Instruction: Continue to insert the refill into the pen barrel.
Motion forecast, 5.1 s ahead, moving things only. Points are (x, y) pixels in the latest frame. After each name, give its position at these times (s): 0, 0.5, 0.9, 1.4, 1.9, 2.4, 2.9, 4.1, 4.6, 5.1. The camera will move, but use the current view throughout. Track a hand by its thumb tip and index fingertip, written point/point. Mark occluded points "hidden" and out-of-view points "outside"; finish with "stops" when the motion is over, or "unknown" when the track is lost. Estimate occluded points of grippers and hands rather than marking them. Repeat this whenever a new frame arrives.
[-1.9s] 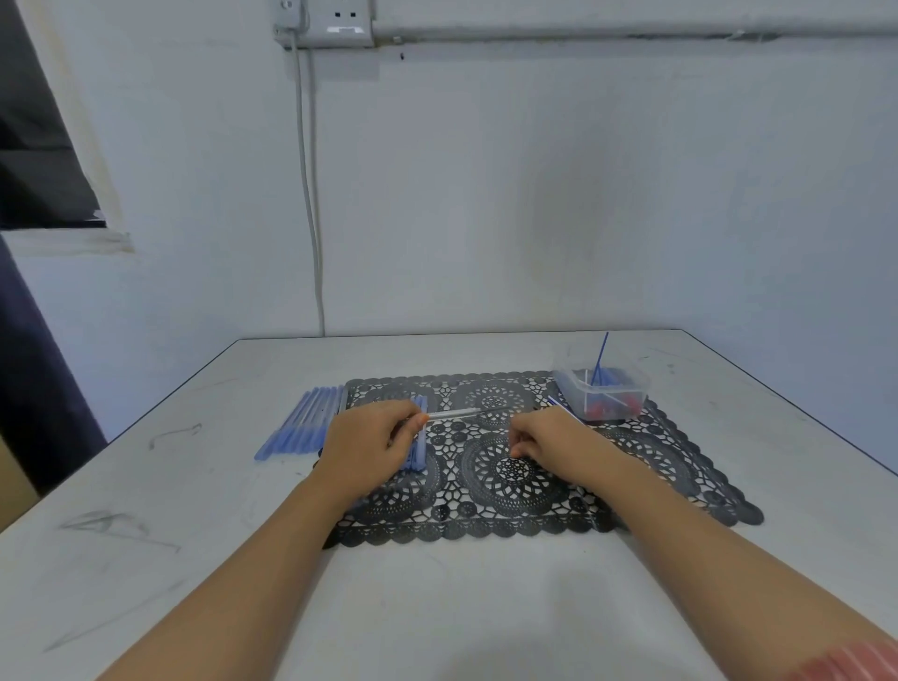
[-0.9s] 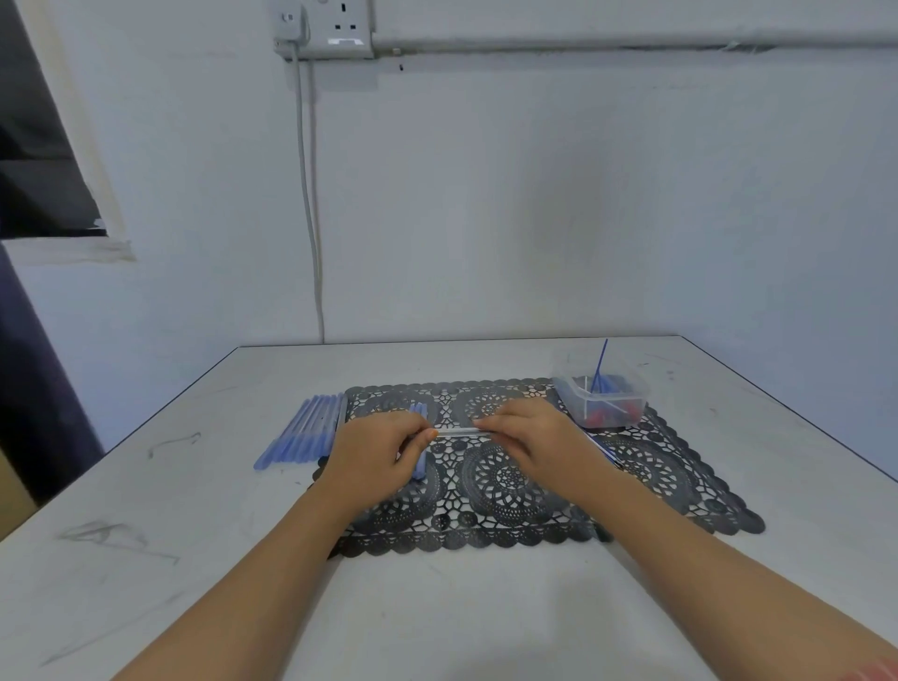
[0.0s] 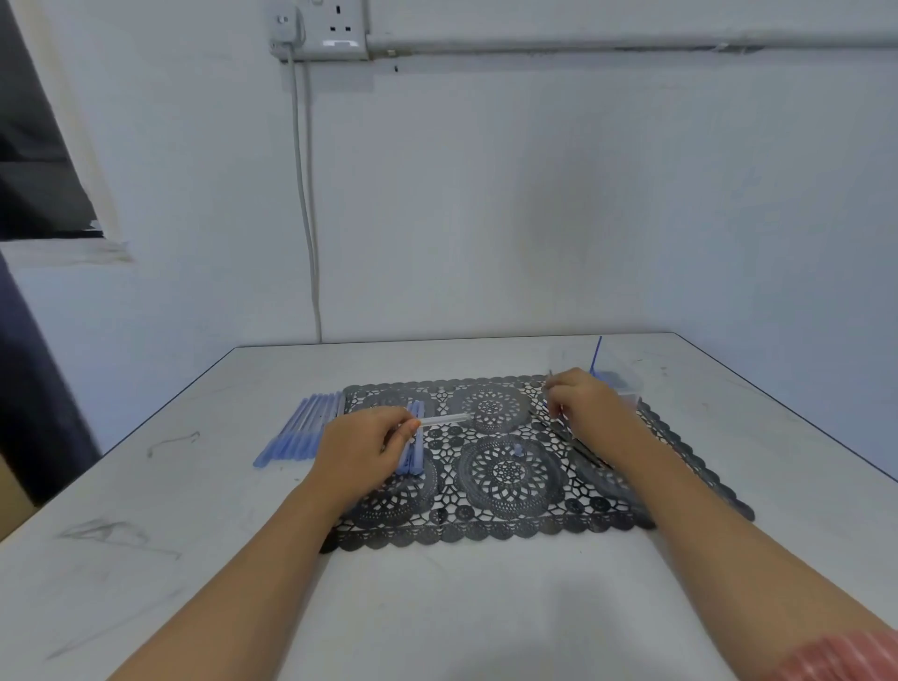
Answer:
blue ink refill: (595, 357) (595, 357) (595, 357) (595, 357) (590, 342) (586, 329) (582, 318) hidden hidden hidden
right hand: (575, 414)/(559, 421) (544, 426)/(534, 441) (551, 429)/(519, 428) (565, 427)/(521, 424) (591, 353)/(564, 349) (590, 365)/(591, 367) (593, 342)/(579, 330) (530, 434)/(473, 395) (525, 438)/(472, 400) (529, 430)/(475, 401)

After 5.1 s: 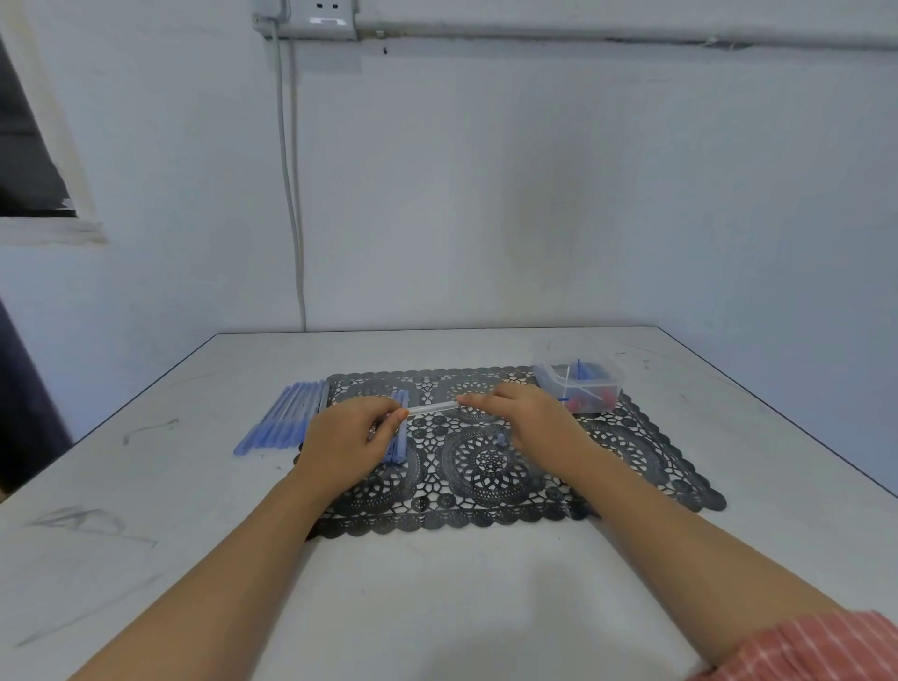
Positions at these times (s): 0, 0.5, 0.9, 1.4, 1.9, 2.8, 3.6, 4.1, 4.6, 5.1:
blue ink refill: hidden (473, 406) (481, 400) (450, 413) (443, 416) hidden hidden hidden hidden hidden
small clear pen tip: (501, 440) (501, 440) (501, 440) hidden hidden (483, 415) (476, 414) (473, 411) (475, 407) hidden
left hand: (403, 407)/(407, 408) (412, 409)/(412, 409) (408, 410)/(411, 406) (417, 413)/(417, 413) (418, 412)/(419, 414) (414, 412)/(416, 415) (415, 412)/(418, 415) (415, 410)/(419, 413) stops
right hand: (512, 420)/(459, 391) (503, 413)/(467, 372) (485, 397)/(506, 386) (480, 417)/(472, 408) (481, 409)/(458, 399) (491, 422)/(481, 414) (476, 416)/(473, 398) (475, 413)/(468, 405) (476, 405)/(469, 397) (479, 397)/(471, 399)

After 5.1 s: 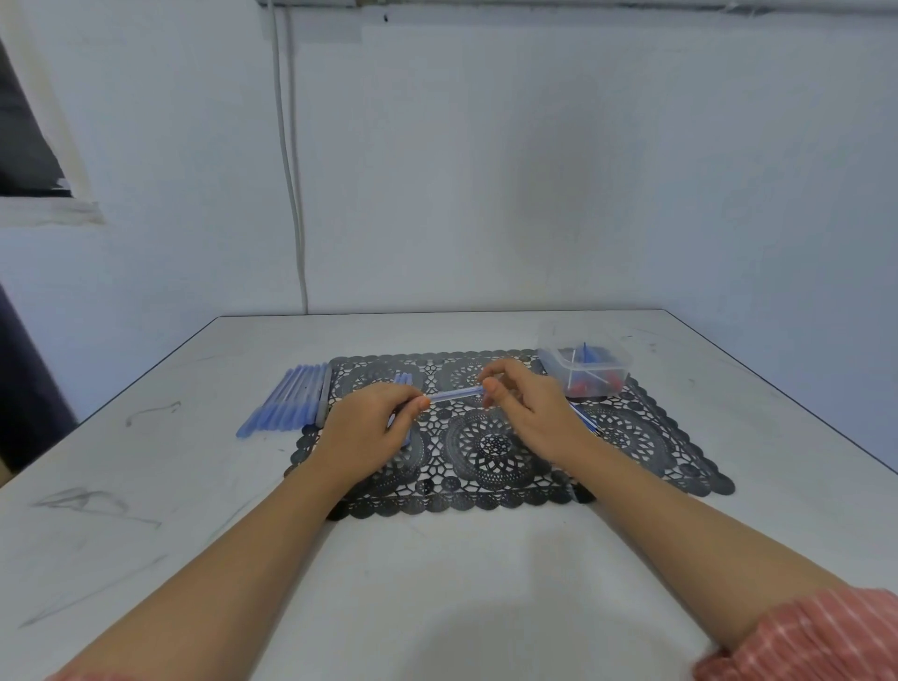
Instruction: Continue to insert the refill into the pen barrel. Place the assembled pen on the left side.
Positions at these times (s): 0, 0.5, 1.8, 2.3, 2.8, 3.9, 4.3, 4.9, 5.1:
clear pen with grey cap: (436, 397) (435, 398) (429, 406) (430, 394) (378, 371) (256, 387) (254, 385) (252, 390) (261, 397)
clear pen with blue cap: hidden hidden hidden hidden (405, 411) (405, 411) (402, 414) (421, 429) (430, 406)
left hand: (426, 394)/(428, 396) (422, 397)/(417, 411) (421, 400)/(402, 429) (428, 390)/(421, 383) (371, 377)/(378, 364) (243, 405)/(243, 394) (246, 413)/(256, 409) (253, 404)/(254, 393) (278, 390)/(272, 367)
right hand: (484, 379)/(476, 382) (481, 389)/(475, 398) (481, 385)/(494, 411) (483, 376)/(489, 410) (462, 393)/(457, 393) (414, 396)/(412, 407) (405, 401)/(408, 409) (420, 418)/(422, 422) (432, 416)/(429, 392)

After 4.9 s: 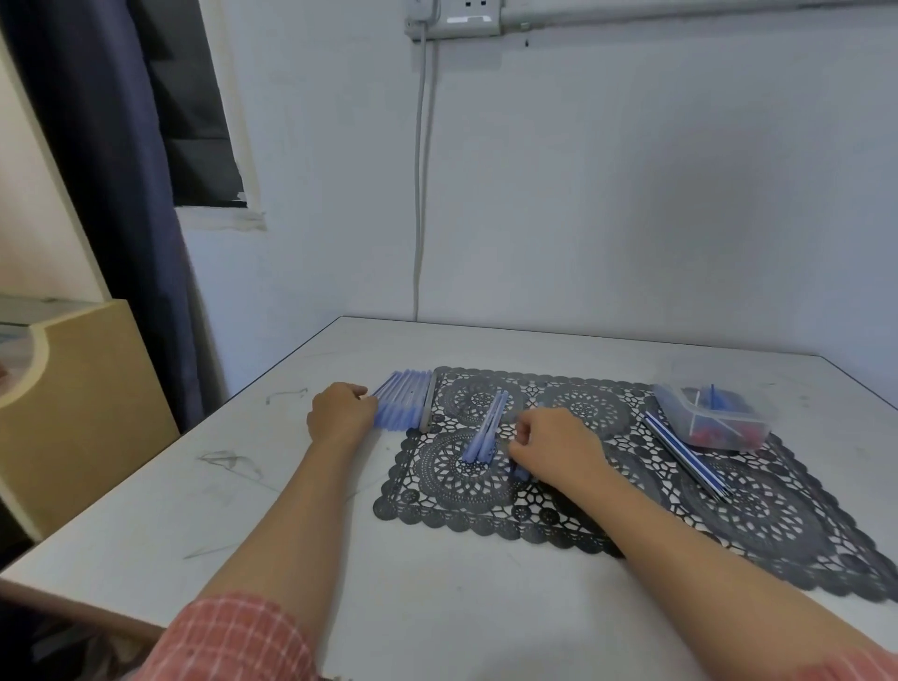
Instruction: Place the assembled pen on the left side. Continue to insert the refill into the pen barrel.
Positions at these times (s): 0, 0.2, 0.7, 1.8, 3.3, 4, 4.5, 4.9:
clear pen with blue cap: (521, 452) (533, 430) (584, 425) (545, 416) (530, 420) (527, 416) (525, 419) (519, 408)
left hand: (367, 401)/(367, 390) (389, 391)/(386, 370) (560, 443)/(562, 415) (537, 413)/(535, 414) (517, 416)/(518, 425) (517, 413)/(516, 424) (517, 412)/(511, 426) (509, 407)/(513, 412)
right hand: (520, 441)/(522, 445) (534, 441)/(532, 415) (569, 444)/(608, 337) (580, 417)/(585, 415) (588, 420)/(572, 404) (593, 418)/(567, 405) (598, 420)/(568, 413) (611, 391)/(599, 362)

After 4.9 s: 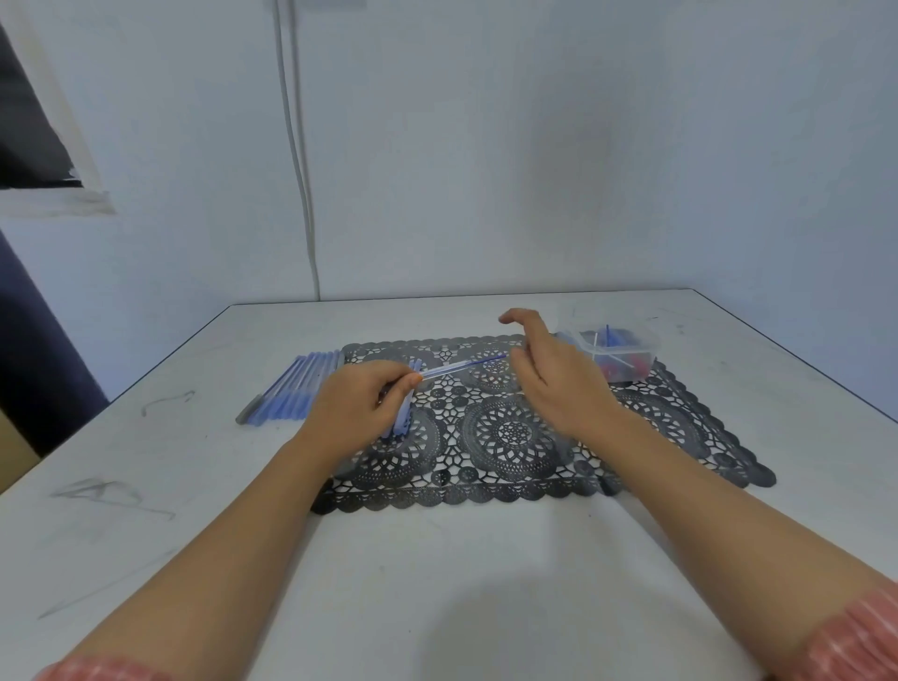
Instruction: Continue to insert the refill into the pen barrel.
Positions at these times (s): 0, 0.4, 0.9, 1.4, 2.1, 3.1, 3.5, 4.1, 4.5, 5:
blue ink refill: (474, 362) (460, 347) (459, 346) (462, 350) (466, 357) (487, 362) (557, 394) (569, 411) (576, 429) (580, 413)
right hand: (512, 342)/(498, 314) (524, 372)/(505, 361) (478, 405)/(484, 400) (487, 417)/(476, 404) (504, 356)/(490, 344) (557, 372)/(526, 353) (563, 366)/(550, 375) (573, 387)/(546, 397) (558, 394)/(550, 393) (582, 377)/(563, 370)

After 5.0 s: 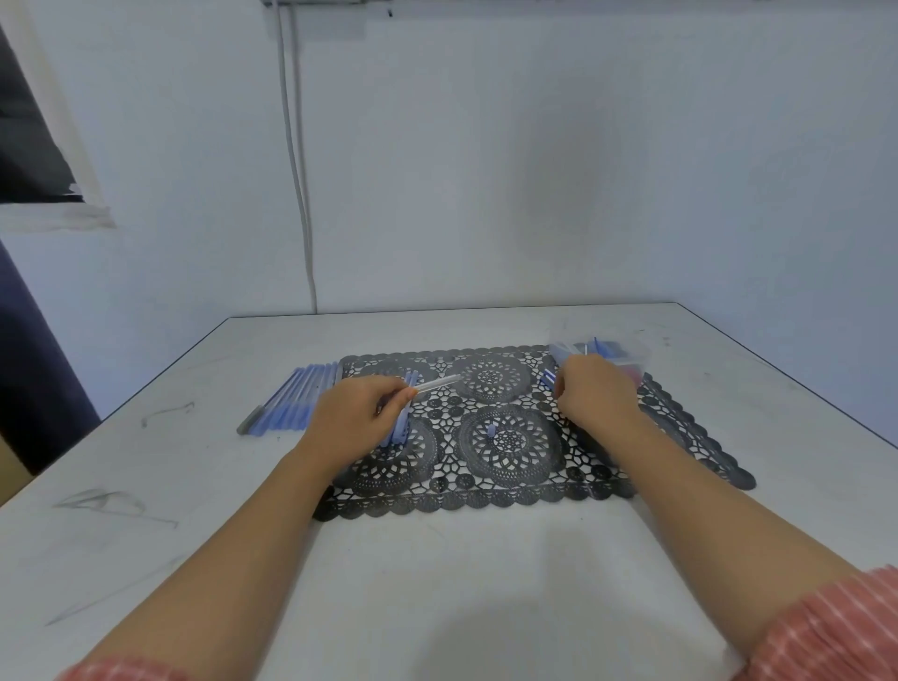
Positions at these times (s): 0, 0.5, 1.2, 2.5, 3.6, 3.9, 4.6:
clear pen with blue cap: (421, 388) (424, 389) (436, 392) (435, 391) (438, 395) (441, 401) (447, 405)
blue ink refill: hidden hidden hidden (507, 378) (495, 387) (492, 389) (470, 396)
left hand: (411, 386)/(414, 394) (417, 389)/(416, 395) (428, 391)/(431, 394) (426, 392)/(428, 395) (431, 395)/(435, 400) (437, 402)/(438, 406) (452, 407)/(453, 400)
right hand: (573, 387)/(555, 380) (592, 323)/(591, 329) (601, 341)/(596, 339) (516, 380)/(513, 374) (535, 392)/(469, 369) (503, 382)/(503, 372) (507, 407)/(496, 395)

